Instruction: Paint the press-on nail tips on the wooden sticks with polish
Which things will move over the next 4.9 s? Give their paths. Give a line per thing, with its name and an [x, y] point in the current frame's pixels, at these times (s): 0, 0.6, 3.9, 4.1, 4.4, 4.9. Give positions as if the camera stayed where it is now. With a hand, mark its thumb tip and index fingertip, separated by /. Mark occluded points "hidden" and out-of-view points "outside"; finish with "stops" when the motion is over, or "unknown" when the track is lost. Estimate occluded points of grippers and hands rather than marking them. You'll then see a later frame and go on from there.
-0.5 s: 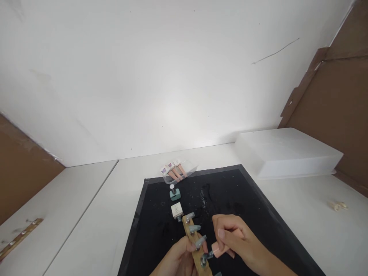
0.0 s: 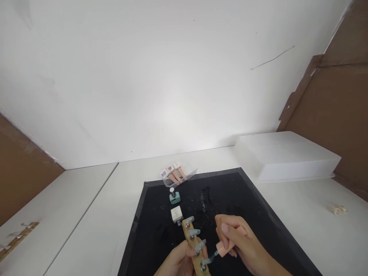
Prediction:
pink-handled polish brush cap: [229, 242] [231, 223] hidden hidden hidden outside
left hand: [198, 249]/[204, 255] [197, 244]/[205, 248] outside outside outside/[147, 254] [143, 257]/[151, 246]
right hand: [218, 222]/[229, 252] [227, 204]/[228, 226] unknown

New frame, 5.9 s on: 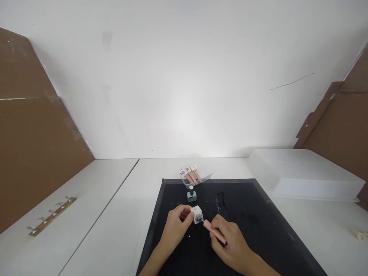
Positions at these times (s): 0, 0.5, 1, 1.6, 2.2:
left hand: [193, 211]/[195, 212] [193, 211]/[195, 212] [192, 214]/[194, 210] [194, 216]/[194, 215] [195, 218]/[194, 217]
right hand: [215, 233]/[214, 238] [215, 234]/[211, 241] [212, 230]/[212, 241] [207, 225]/[204, 225] [204, 220]/[202, 225]

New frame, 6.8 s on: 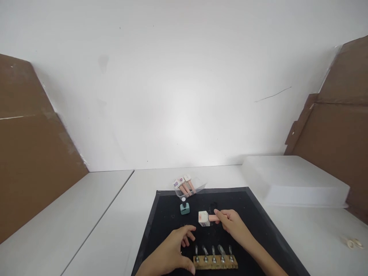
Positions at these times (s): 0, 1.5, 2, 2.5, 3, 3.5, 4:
pink-handled polish brush cap: [216, 219] [224, 213] [221, 213] [227, 213] stops
white square polish bottle: [204, 219] [212, 209] stops
teal polish bottle: [185, 209] [185, 209] [191, 219] [195, 224] [199, 226] stops
silver polish brush cap: [184, 202] [184, 202] [200, 213] [205, 221] [210, 222] stops
left hand: outside/[196, 230] [181, 213]/[181, 205] [187, 223]/[188, 221] [190, 227]/[193, 225] [195, 230]/[195, 219] [194, 229]/[195, 226] [195, 227]/[194, 232]
right hand: [214, 208]/[219, 225] [222, 206]/[230, 222] [218, 210]/[216, 215] [211, 220]/[213, 226] [211, 219]/[218, 232] [211, 215]/[216, 230] [211, 216]/[208, 221]

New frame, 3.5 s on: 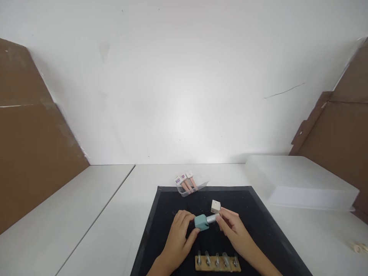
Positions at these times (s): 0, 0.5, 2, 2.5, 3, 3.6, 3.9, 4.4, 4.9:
silver polish brush cap: [213, 219] [212, 220] [211, 219] [210, 220] [208, 224] [210, 225] [212, 223] [216, 219] [220, 220]
left hand: [197, 227]/[198, 223] [198, 225]/[196, 230] [195, 219]/[194, 226] [194, 215]/[196, 217] [191, 214]/[194, 218] [190, 213]/[191, 217] [184, 215]/[186, 216] [189, 251]/[193, 248] [201, 275]/[200, 260]
right hand: [215, 214]/[220, 229] [215, 215]/[212, 220] [212, 223]/[208, 215] [213, 222]/[209, 223] [213, 228]/[207, 227] [215, 228]/[211, 228] [216, 221]/[214, 222] [218, 214]/[217, 217] [222, 217]/[219, 219]

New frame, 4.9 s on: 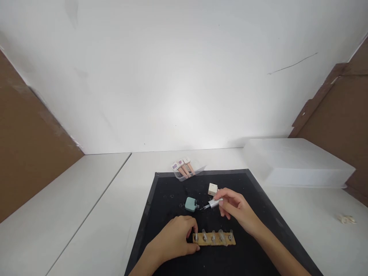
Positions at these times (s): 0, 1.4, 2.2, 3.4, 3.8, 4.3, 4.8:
wooden stick with clear nail tips: [214, 238] [218, 233] [223, 242] [220, 254] stops
silver polish brush cap: [215, 202] [218, 208] [219, 205] [210, 208] stops
left hand: [196, 251]/[195, 238] [212, 230]/[205, 224] [211, 230]/[205, 223] [186, 213]/[184, 208] stops
right hand: [217, 200]/[214, 202] [221, 204]/[218, 210] [222, 200]/[219, 206] [213, 209]/[212, 212] [211, 211]/[210, 212] [212, 207]/[209, 210] [213, 206]/[211, 210]

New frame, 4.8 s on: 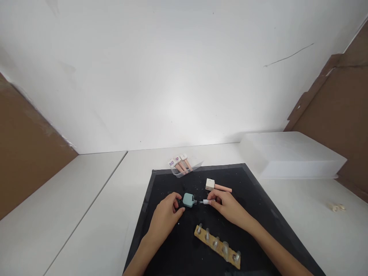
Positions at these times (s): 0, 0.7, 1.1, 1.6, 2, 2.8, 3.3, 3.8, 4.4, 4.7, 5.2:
silver polish brush cap: [208, 202] [206, 203] [208, 202] [207, 202] [201, 204] [202, 201] [210, 195] [214, 197] [218, 205] stops
left hand: [182, 208]/[182, 201] [182, 209]/[182, 202] [182, 209]/[182, 202] [182, 209]/[182, 201] [183, 210]/[185, 202] [181, 209]/[181, 204] [190, 239]/[191, 226] [197, 242]/[201, 231] [205, 236]/[206, 228] [205, 236]/[207, 223] [205, 236]/[206, 222]
right hand: [210, 201]/[208, 205] [209, 203]/[206, 206] [210, 201]/[209, 205] [210, 201]/[209, 204] [207, 206]/[203, 209] [204, 201]/[201, 202] [210, 192]/[210, 196] [214, 195]/[212, 196] [220, 200]/[216, 203] stops

